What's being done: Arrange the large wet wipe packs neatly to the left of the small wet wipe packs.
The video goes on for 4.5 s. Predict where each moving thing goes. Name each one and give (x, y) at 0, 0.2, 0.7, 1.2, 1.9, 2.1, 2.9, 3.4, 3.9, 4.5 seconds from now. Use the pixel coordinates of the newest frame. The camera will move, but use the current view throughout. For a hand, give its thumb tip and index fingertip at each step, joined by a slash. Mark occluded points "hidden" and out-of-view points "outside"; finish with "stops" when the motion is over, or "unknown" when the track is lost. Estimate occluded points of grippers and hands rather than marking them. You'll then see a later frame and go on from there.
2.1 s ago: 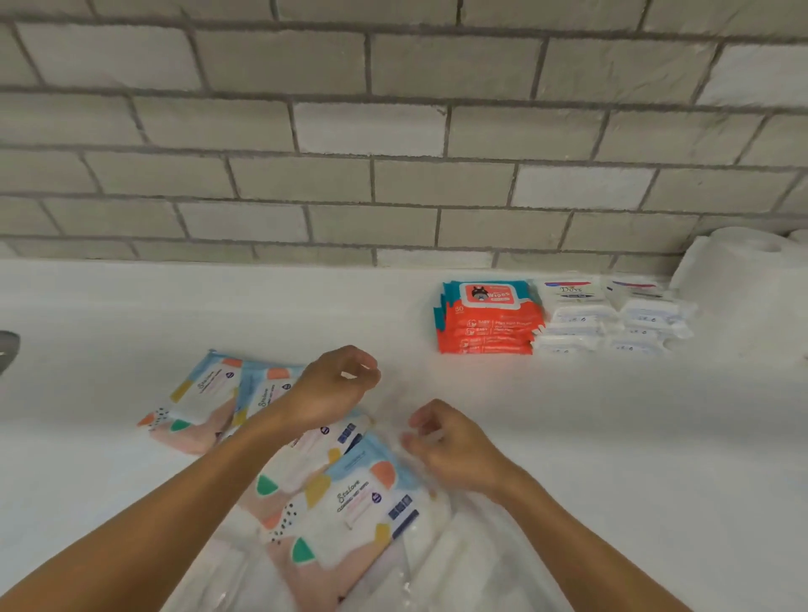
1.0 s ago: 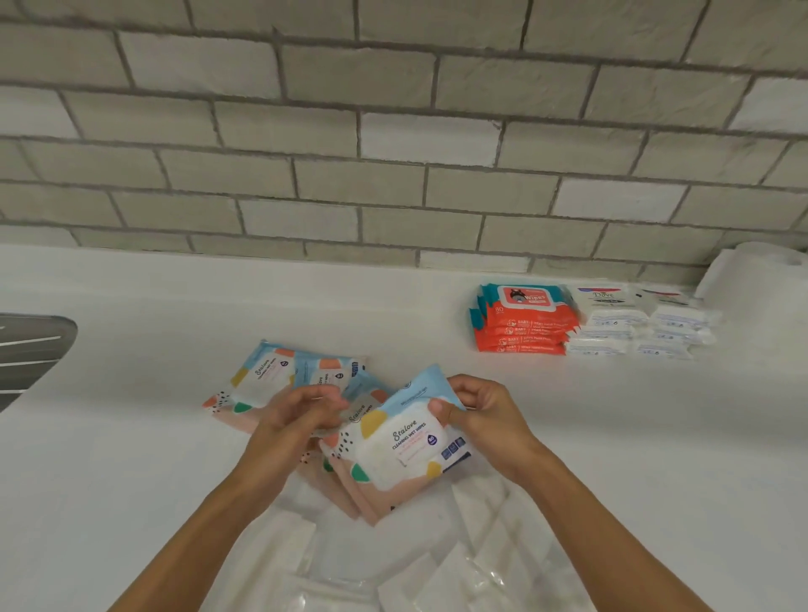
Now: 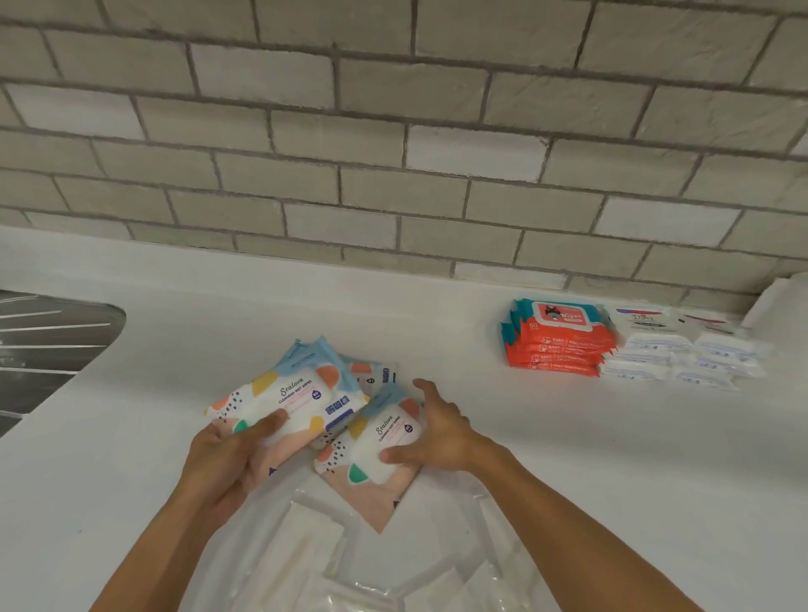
pastel patterned wet wipe pack: (290, 406) (294, 403) (343, 355) (422, 309) (465, 322) (469, 322) (472, 316) (457, 322) stops
pastel patterned wet wipe pack: (376, 454) (379, 452) (438, 381) (472, 343) (468, 352) (470, 352) (470, 346) (460, 351) stops
pastel patterned wet wipe pack: (366, 380) (366, 380) (366, 380) (366, 380) (366, 380) (366, 380) (366, 380) (352, 388) (335, 403) (281, 351)
left hand: (284, 418)/(283, 404) (288, 416)/(288, 400) (334, 368)/(332, 354) (410, 329)/(413, 320) (453, 328)/(433, 327) (451, 327)/(422, 316) (433, 326)/(410, 307) (339, 366)/(335, 345) (334, 406)/(326, 376) (308, 367)/(313, 356)
right hand: (381, 454)/(410, 380) (386, 450)/(413, 385) (453, 387)/(452, 378) (472, 351)/(472, 354) (475, 363)/(479, 363) (486, 358)/(485, 360) (467, 354)/(468, 349) (377, 392)/(390, 382) (352, 400)/(363, 398) (324, 373)/(333, 351)

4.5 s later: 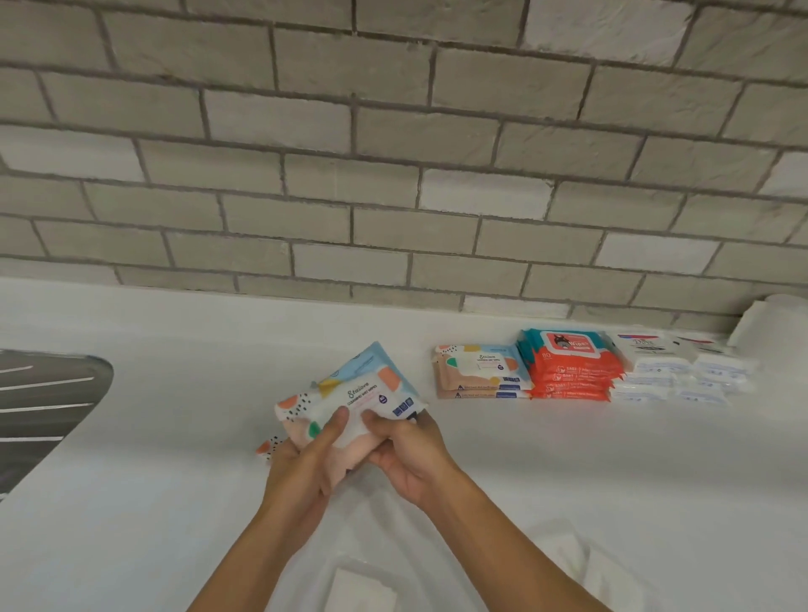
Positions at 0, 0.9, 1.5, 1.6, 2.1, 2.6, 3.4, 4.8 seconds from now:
pastel patterned wet wipe pack: (350, 409) (213, 423) (302, 391) (314, 381) (403, 348) (445, 340) (485, 360) (486, 350)
pastel patterned wet wipe pack: (271, 448) (311, 445) (405, 393) (420, 379) (483, 359) (497, 360) (488, 378) (488, 378)
left hand: (347, 417)/(346, 404) (221, 418)/(199, 410) (312, 394)/(295, 376) (327, 383)/(314, 368) (415, 347)/(402, 335) (452, 337)/(446, 327) (479, 347)/(443, 339) (476, 444)/(485, 444)
right hand: (360, 421)/(364, 396) (299, 453)/(337, 402) (417, 395)/(425, 385) (437, 386)/(443, 377) (493, 363)/(496, 366) (504, 370)/(509, 368) (506, 372)/(497, 382) (596, 475)/(586, 482)

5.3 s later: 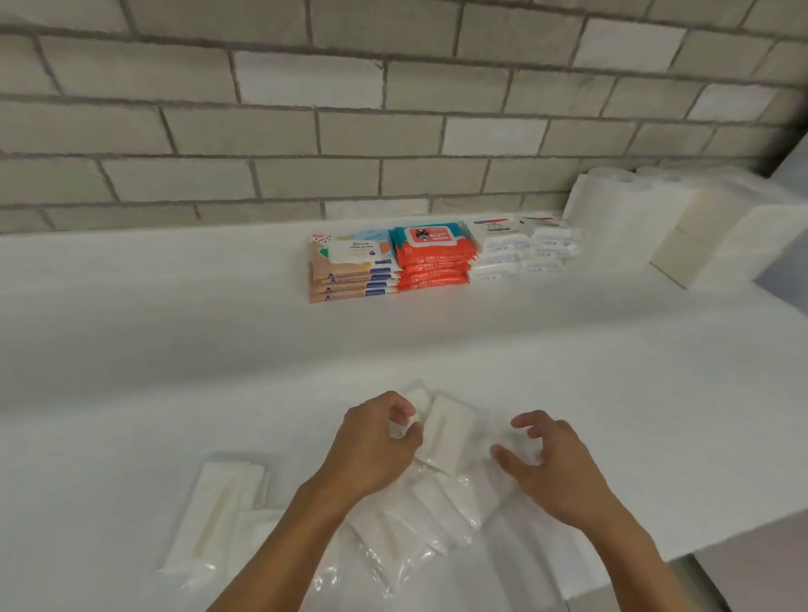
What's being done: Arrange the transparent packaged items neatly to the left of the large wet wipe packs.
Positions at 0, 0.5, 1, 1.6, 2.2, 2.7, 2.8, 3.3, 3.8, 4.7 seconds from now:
clear packet with white napkin: (446, 432) (453, 415) (384, 373) (267, 365) (197, 304) (219, 295) (219, 299) (230, 291) stops
clear packet with white napkin: (486, 480) (479, 472) (482, 404) (342, 378) (289, 310) (280, 293) (276, 294) (287, 289) stops
left hand: (421, 419)/(415, 410) (456, 432)/(426, 403) (377, 386)/(379, 383) (288, 378)/(274, 367) (191, 308)/(196, 309) (221, 297)/(196, 290) (223, 299)/(195, 291) (239, 302)/(237, 286) (244, 298)/(239, 282) (347, 370)/(351, 358)
right hand: (490, 450)/(510, 425) (474, 490)/(508, 436) (498, 418)/(506, 395) (347, 381)/(367, 375) (284, 301)/(306, 274) (272, 288)/(281, 281) (266, 294)/(277, 279) (276, 307)/(276, 300) (277, 304)/(276, 294) (401, 370)/(389, 361)

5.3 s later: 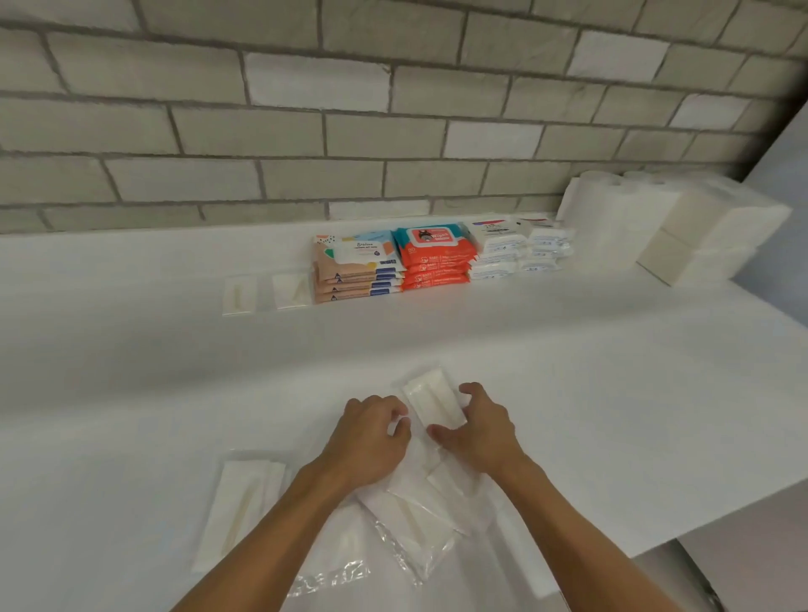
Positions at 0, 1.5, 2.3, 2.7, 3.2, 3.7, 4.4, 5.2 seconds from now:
clear packet with white napkin: (434, 401) (411, 399) (376, 394) (324, 380) (221, 329) (227, 294) (237, 291) (240, 291)
clear packet with white napkin: (462, 486) (467, 469) (434, 391) (384, 386) (315, 310) (281, 286) stops
left hand: (404, 417)/(406, 410) (411, 384)/(408, 387) (372, 381)/(380, 375) (320, 368)/(328, 362) (214, 331)/(219, 322) (220, 293)/(210, 283) (243, 305)/(209, 282) (244, 310)/(228, 285)
right hand: (426, 425)/(459, 391) (454, 483)/(483, 430) (435, 404)/(442, 381) (384, 393)/(375, 380) (313, 333)/(310, 315) (276, 298)/(275, 286) (292, 303)/(310, 300) (300, 305)/(289, 294)

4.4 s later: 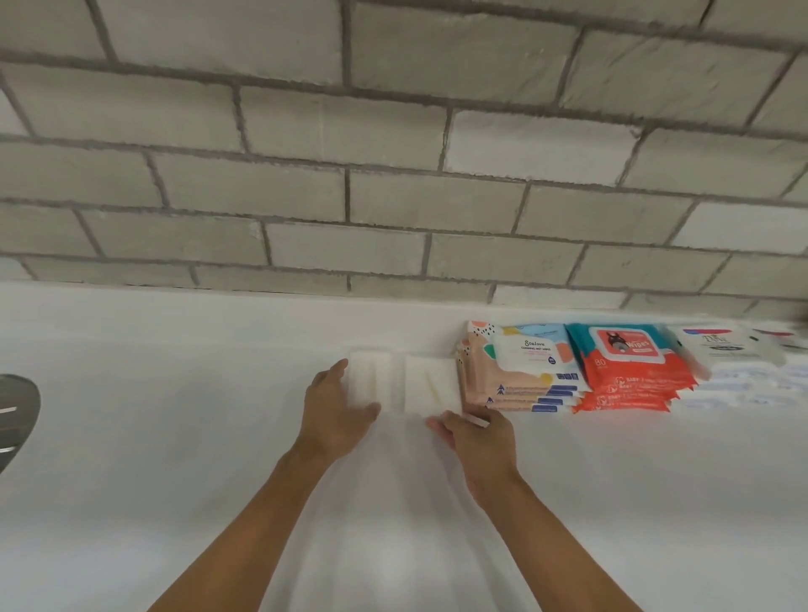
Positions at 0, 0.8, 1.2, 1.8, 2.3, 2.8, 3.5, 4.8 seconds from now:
left hand: (377, 403)/(341, 362) (377, 409)/(362, 370) (395, 412)/(367, 367) outside/(537, 559) outside outside outside outside
right hand: (439, 415)/(456, 408) (442, 412)/(428, 392) (440, 421)/(436, 407) (608, 589)/(597, 575) outside outside outside outside

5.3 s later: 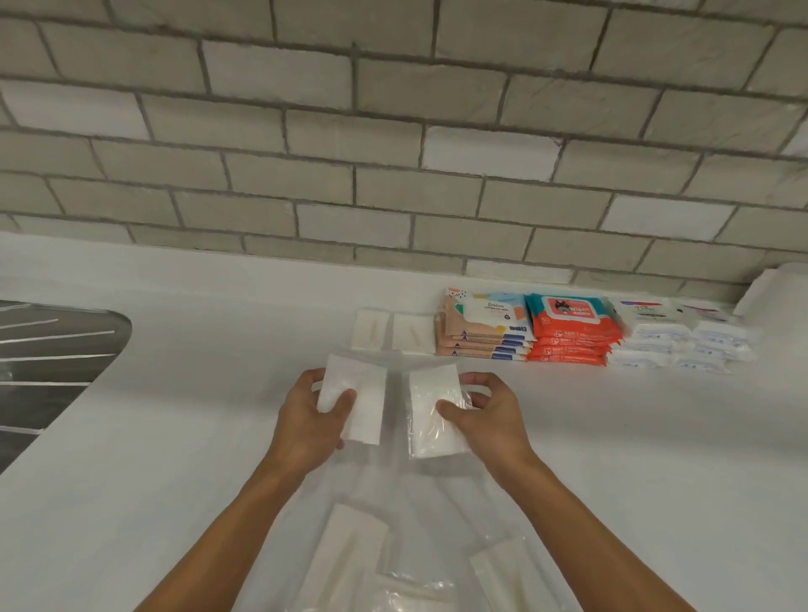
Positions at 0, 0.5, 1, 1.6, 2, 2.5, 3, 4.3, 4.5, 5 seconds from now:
clear packet with white napkin: (353, 399) (343, 325) (367, 321) (372, 327) stops
clear packet with white napkin: (436, 410) (418, 330) stops
clear packet with white napkin: (513, 578) (513, 578) (513, 578) (513, 578) (513, 578) (513, 578) (513, 578) (457, 508) (412, 505) (340, 477)
clear packet with white napkin: (407, 596) (407, 596) (407, 596) (407, 596) (407, 596) (407, 596) (407, 596) (407, 596) (407, 596) (388, 606)
left hand: (351, 386)/(332, 368) (341, 319)/(320, 305) (364, 318)/(343, 302) (371, 320)/(349, 316) (370, 319)/(350, 316) (383, 304)/(363, 291) (434, 360)/(420, 344) (465, 519)/(442, 497) (444, 529)/(451, 521) (353, 494)/(355, 506)
right hand: (436, 407)/(457, 380) (426, 326)/(441, 302) (418, 322)/(419, 302) (397, 348)/(399, 329) (402, 347)/(402, 324) (413, 333)/(408, 321) (481, 388)/(474, 376) (492, 534)/(488, 509) (439, 534)/(445, 510) outside/(401, 550)

